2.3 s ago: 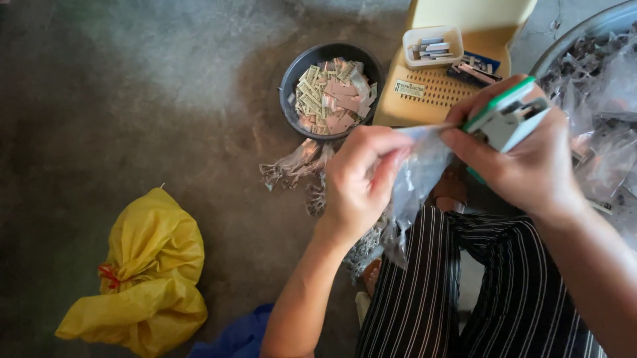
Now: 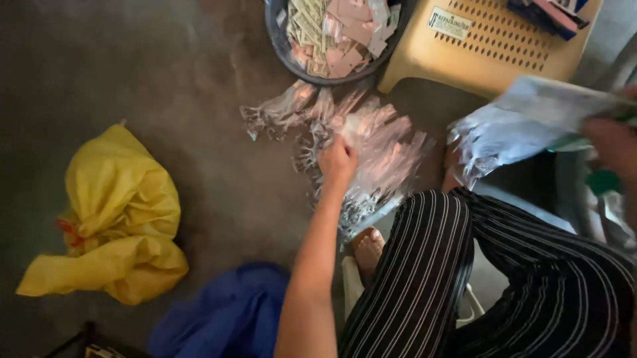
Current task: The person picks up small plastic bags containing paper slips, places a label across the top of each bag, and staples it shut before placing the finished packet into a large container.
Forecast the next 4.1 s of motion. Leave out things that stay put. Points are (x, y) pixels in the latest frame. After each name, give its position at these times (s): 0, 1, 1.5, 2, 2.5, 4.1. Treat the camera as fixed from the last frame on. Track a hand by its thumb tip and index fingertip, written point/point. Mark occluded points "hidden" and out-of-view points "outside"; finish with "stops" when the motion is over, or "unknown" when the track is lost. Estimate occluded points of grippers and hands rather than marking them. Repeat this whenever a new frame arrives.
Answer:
green and white stapler: hidden outside outside (625, 109) (579, 107) (549, 155)
bunch of clear bags with label: hidden (506, 248) (480, 232) (507, 242) (499, 214) (455, 72)
left hand: (349, 147)/(344, 143) (534, 240)/(552, 214) (520, 225)/(496, 172) (523, 209)/(515, 191) (489, 183)/(481, 177) (507, 203)/(443, 65)

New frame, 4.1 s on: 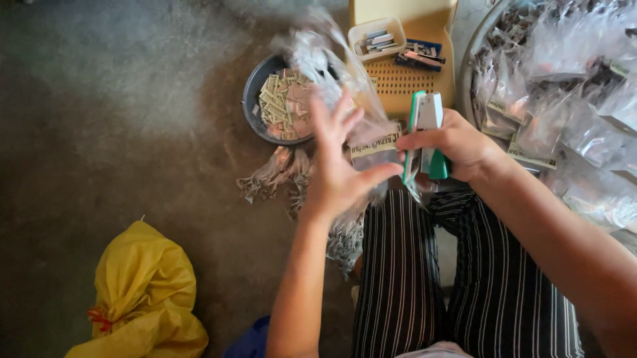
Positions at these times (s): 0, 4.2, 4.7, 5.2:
bunch of small clear bags: hidden (370, 191) (362, 185) (358, 160)
left hand: (389, 157)/(315, 86) (356, 195)/(356, 196) (369, 194)/(359, 191) (355, 170)/(351, 171)

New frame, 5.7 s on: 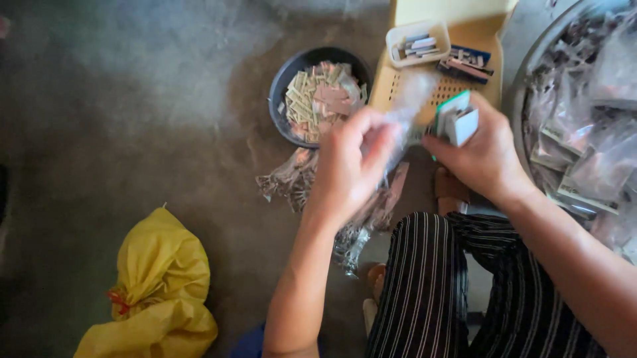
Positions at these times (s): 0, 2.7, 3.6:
green and white stapler: (455, 119) (546, 142) (509, 137)
printed paper label: (418, 133) (476, 146) (413, 158)
bunch of small clear bags: (403, 114) (474, 171) (424, 182)
left hand: (393, 130)/(389, 127) (383, 168)/(374, 167) (423, 220)/(399, 209)
right hand: (426, 145)/(440, 119) (501, 151)/(511, 149) (446, 154)/(477, 130)

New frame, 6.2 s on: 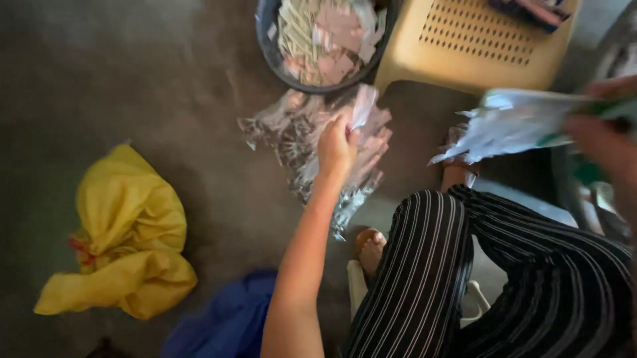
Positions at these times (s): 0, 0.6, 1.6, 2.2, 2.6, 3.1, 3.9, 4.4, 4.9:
green and white stapler: (602, 139) (598, 111) outside (579, 113) (597, 108) outside (484, 160) (514, 138) (519, 137)
printed paper label: (538, 101) (462, 107) (465, 191) (471, 173) (473, 170) (448, 151) (445, 124) (420, 124) (446, 124)
bunch of small clear bags: (503, 131) (460, 150) (472, 256) (469, 226) (474, 214) (447, 205) (442, 161) (428, 164) (440, 154)
left hand: (354, 128)/(350, 127) (520, 234)/(489, 213) (483, 196)/(466, 182) (463, 182)/(450, 172) (469, 175)/(454, 173) (434, 162)/(424, 158) (463, 176)/(425, 108) (396, 140)/(402, 114) (437, 152)/(425, 116)
right hand: (572, 127)/(591, 99) (508, 122)/(562, 97) (599, 188)/outside (561, 91)/(542, 106) (630, 66)/(579, 84) outside/(594, 61) (470, 167)/(498, 146) (483, 150)/(518, 129) (467, 145)/(486, 131)

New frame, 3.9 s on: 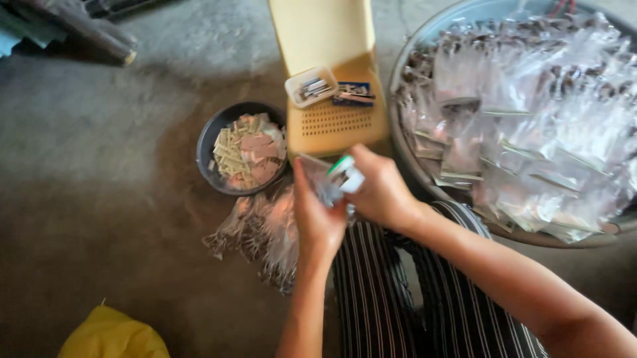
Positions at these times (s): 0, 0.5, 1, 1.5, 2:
green and white stapler: (344, 176) (357, 158) (364, 157) (358, 160) (370, 156)
printed paper label: (315, 164) (303, 170) (318, 165) (322, 170) (332, 192)
bunch of small clear bags: (324, 186) (320, 192) (324, 183) (333, 216) (348, 227)
left hand: (347, 192)/(299, 160) (294, 185)/(289, 168) (319, 182)/(300, 164) (309, 181)/(302, 158) (337, 194)/(325, 171)
right hand: (341, 183)/(345, 165) (345, 171)/(355, 152) (340, 173)/(346, 160) (345, 173)/(350, 154) (353, 178)/(359, 178)

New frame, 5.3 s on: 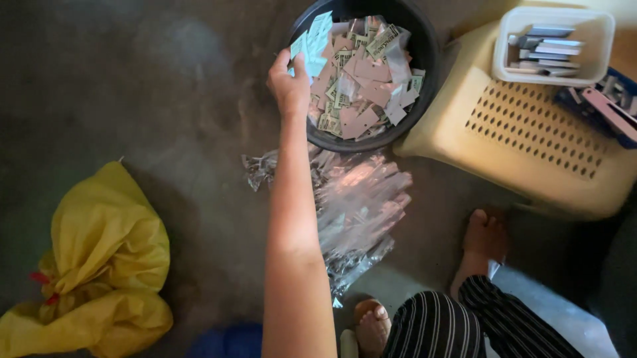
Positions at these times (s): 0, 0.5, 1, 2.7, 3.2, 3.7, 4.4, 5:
handful of paper labels: (313, 45) (301, 49) (401, 47) (552, 119) stops
printed paper label: hidden hidden hidden hidden hidden hidden (596, 324) outside
small clear plastic bags: hidden hidden hidden hidden hidden (419, 153) outside outside
left hand: (298, 54)/(293, 49) (291, 54)/(284, 51) (381, 56)/(371, 44) (466, 201)/(468, 190) (390, 204)/(386, 197) (411, 175)/(399, 161) outside outside

